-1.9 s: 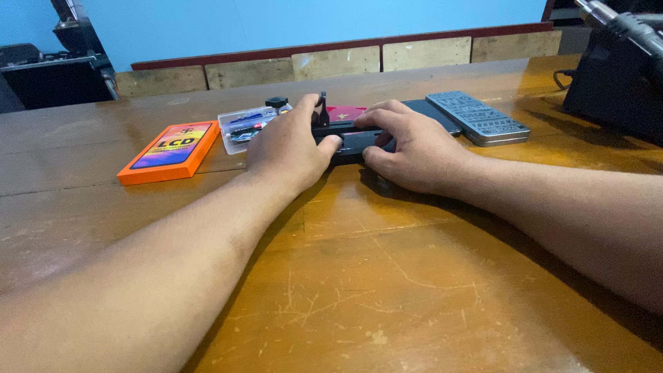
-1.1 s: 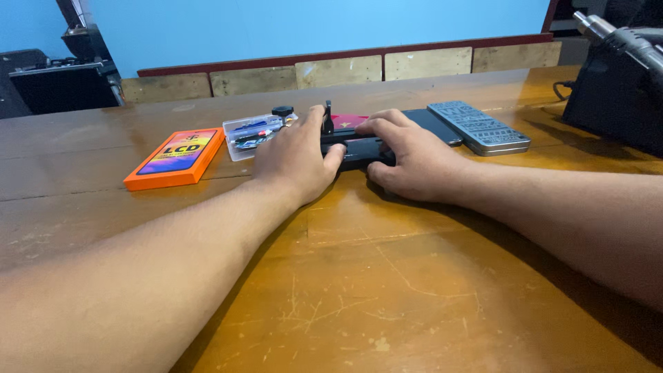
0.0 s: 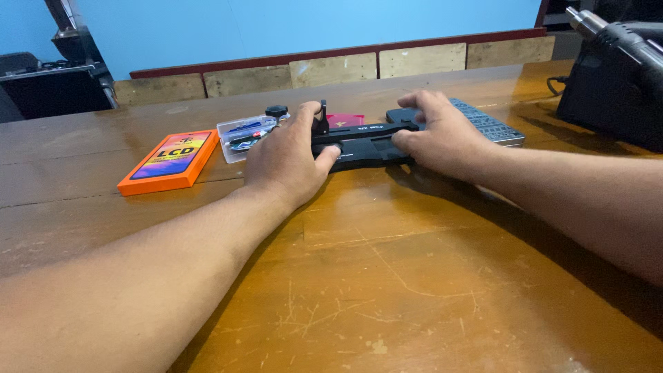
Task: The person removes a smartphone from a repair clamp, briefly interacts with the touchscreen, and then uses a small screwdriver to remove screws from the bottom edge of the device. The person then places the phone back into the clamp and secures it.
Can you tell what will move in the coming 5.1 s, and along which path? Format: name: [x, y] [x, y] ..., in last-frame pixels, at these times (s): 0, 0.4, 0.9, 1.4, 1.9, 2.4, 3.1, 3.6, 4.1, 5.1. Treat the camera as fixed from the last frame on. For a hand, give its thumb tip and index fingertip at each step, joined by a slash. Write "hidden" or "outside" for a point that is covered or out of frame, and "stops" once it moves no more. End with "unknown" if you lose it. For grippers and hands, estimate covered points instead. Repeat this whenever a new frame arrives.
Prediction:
black smartphone: [402, 115] [402, 115] [402, 115] [402, 115] [402, 115] [402, 115] [402, 115] [410, 123] [425, 125] [420, 129]
translucent gray phone case: [402, 118] [402, 118] [402, 118] [402, 118] [402, 118] [402, 118] [402, 118] [410, 126] [425, 128] [420, 132]
gray patterned metal tin: [487, 124] [487, 124] [487, 124] [439, 108] [432, 106] [447, 113] [488, 130] stops
left hand: [335, 152]/[314, 107] [337, 155]/[316, 106] [323, 153]/[307, 100] [295, 135]/[255, 101] [315, 154]/[267, 103] [322, 152]/[260, 95] [325, 153]/[263, 96] [331, 153]/[271, 100] [333, 152]/[276, 99] [348, 165]/[325, 94]
right hand: [399, 140]/[404, 101] [393, 143]/[392, 117] [421, 126]/[408, 110] [422, 137]/[434, 141] [420, 138]/[433, 125] [421, 120]/[424, 113] [382, 102]/[384, 97] [419, 121]/[427, 117] [431, 131]/[441, 113] [424, 149]/[436, 120]

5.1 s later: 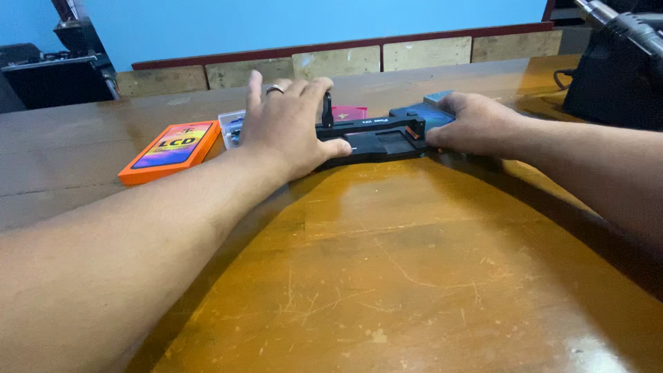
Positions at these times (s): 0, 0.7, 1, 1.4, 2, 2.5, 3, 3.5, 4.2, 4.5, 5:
black smartphone: [425, 116] [430, 94] [392, 57] [344, 133] [336, 141] [337, 140] [335, 139] [352, 108] [329, 115] stops
translucent gray phone case: [425, 119] [430, 101] [393, 70] [353, 148] [343, 146] [344, 144] [344, 142] [362, 116] [347, 122] [341, 124] [346, 126]
black repair clamp: [357, 141] [357, 136] [272, 101] stops
left hand: [350, 152]/[328, 79] [353, 148]/[328, 94] [348, 44]/[306, 40] [235, 66]/[335, 113] [263, 86]/[307, 112] [271, 69]/[310, 102] [295, 60]/[327, 100] [304, 68]/[365, 82] [288, 81]/[347, 85] [280, 77]/[341, 78] [284, 84]/[340, 86]
right hand: [428, 138]/[441, 108] [435, 82]/[443, 86] [417, 81]/[426, 36] [401, 178]/[369, 90] [384, 158]/[374, 115] [379, 159]/[379, 123] [364, 207]/[354, 96] [333, 162]/[379, 89] [340, 120]/[351, 43] [350, 97]/[356, 64] [345, 106]/[350, 41]

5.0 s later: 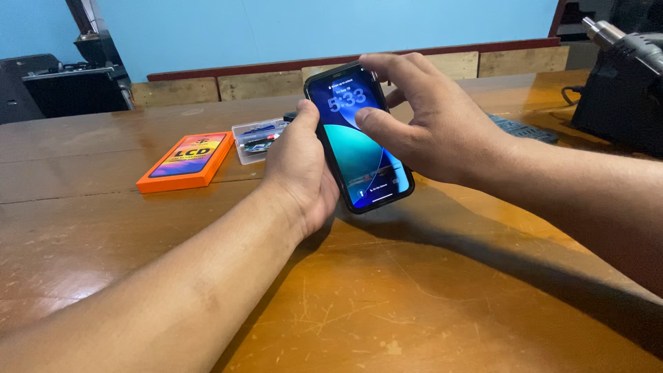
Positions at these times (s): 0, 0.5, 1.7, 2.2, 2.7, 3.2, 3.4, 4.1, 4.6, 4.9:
black smartphone: [359, 137] [360, 136] [366, 133] [369, 137] [365, 128] [360, 106] [358, 101] [364, 106] [374, 128] [372, 130]
translucent gray phone case: [359, 139] [360, 138] [366, 135] [369, 139] [365, 130] [360, 108] [358, 103] [364, 108] [374, 130] [372, 132]
left hand: [302, 100]/[355, 102] [302, 98]/[356, 100] [321, 102]/[355, 94] [334, 110]/[359, 105] [327, 102]/[355, 93] [324, 85]/[352, 66] [323, 82]/[349, 69] [328, 78]/[357, 70] [332, 90]/[371, 89] [329, 96]/[375, 89]
right hand: [360, 121]/[365, 60] [371, 103]/[372, 70] [382, 116]/[375, 102] [385, 120]/[376, 102] [382, 116]/[372, 94] [366, 65]/[353, 82] [362, 61]/[353, 79] [372, 72]/[370, 70] [380, 73]/[374, 81] [394, 80]/[383, 95]

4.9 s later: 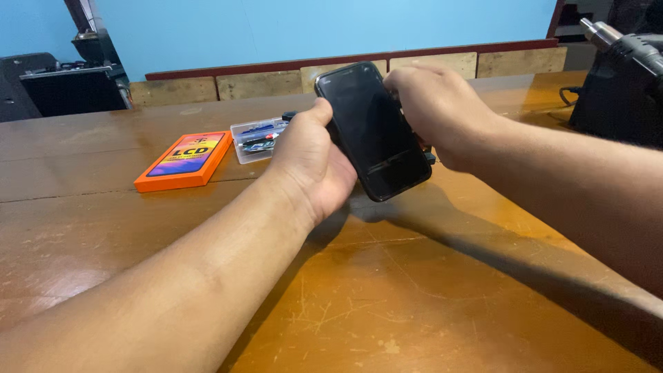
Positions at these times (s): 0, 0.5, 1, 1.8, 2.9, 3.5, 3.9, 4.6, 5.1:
black smartphone: [372, 131] [363, 130] [363, 128] [373, 131] [393, 130] [387, 126] [387, 127] [379, 154] [382, 147]
translucent gray phone case: [372, 133] [365, 131] [367, 128] [378, 131] [400, 129] [383, 144] [382, 143] [359, 171] [405, 207]
left hand: [329, 96]/[375, 89] [319, 98]/[354, 93] [322, 101]/[359, 103] [321, 102]/[347, 110] [355, 52]/[386, 87] [354, 71]/[363, 93] [349, 87]/[363, 104] [354, 124]/[372, 136] [352, 143]/[360, 147]
right hand: [394, 80]/[382, 95] [392, 119]/[368, 131] [345, 183]/[371, 121] [364, 190]/[386, 117] [372, 183]/[355, 120] [393, 178]/[379, 105] [384, 182]/[385, 110] [354, 208]/[364, 121] [352, 191]/[365, 117]

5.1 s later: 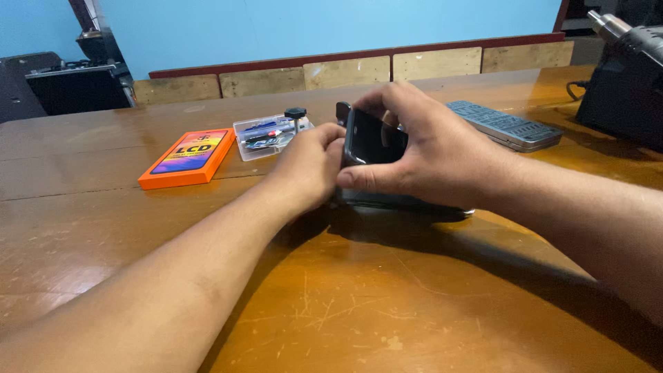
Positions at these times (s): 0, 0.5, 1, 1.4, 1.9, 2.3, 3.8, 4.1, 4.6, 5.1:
black smartphone: [377, 143] [430, 154] [417, 180] [387, 166] [373, 162] [390, 145] [292, 166] [296, 167] [298, 167] [302, 166]
translucent gray phone case: [399, 203] [348, 185] [343, 202] stops
black repair clamp: [341, 114] [341, 114] [341, 114] [341, 114] [341, 114] [342, 155] [393, 159] stops
left hand: [348, 140]/[356, 144] [296, 152]/[309, 156] [283, 102]/[284, 105] [321, 75]/[391, 122] [340, 92]/[348, 148] [322, 138]/[294, 141] [237, 135]/[291, 115] [222, 137]/[293, 128] [226, 135]/[294, 124] [228, 136]/[294, 126]
right hand: [347, 188]/[360, 113] [367, 101]/[387, 93] [335, 135]/[373, 131] [334, 85]/[350, 117] [370, 140]/[357, 159] [396, 129]/[381, 141] [282, 119]/[291, 124] [282, 127]/[289, 118] [292, 122]/[293, 124] [298, 116]/[296, 110]

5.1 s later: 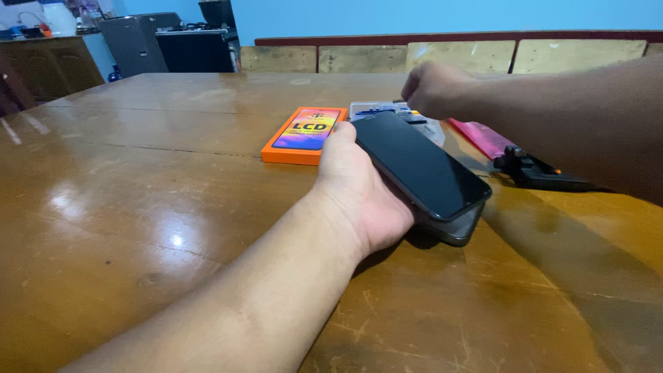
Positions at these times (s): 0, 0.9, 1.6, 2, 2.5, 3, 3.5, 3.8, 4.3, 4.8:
black smartphone: [421, 166] [439, 161] [458, 152] [435, 153] [414, 152] [414, 154] [415, 152] stops
small black screwdriver: [402, 100] [546, 114] [541, 128] [560, 138] [531, 200] [516, 210] [517, 205] [519, 199] [516, 201] [514, 203]
left hand: [346, 121]/[422, 117] [374, 122]/[455, 118] [400, 75]/[469, 114] [370, 91]/[443, 130] [360, 92]/[418, 125] [357, 95]/[417, 126] [353, 97]/[420, 125] stops
right hand: [410, 104]/[408, 97] [576, 118]/[546, 137] [559, 135]/[504, 151] [569, 150]/[516, 171] [556, 213]/[535, 233] [546, 218]/[525, 246] [542, 213]/[522, 241] [556, 212]/[520, 237] [552, 213]/[520, 237] [541, 208]/[517, 241]

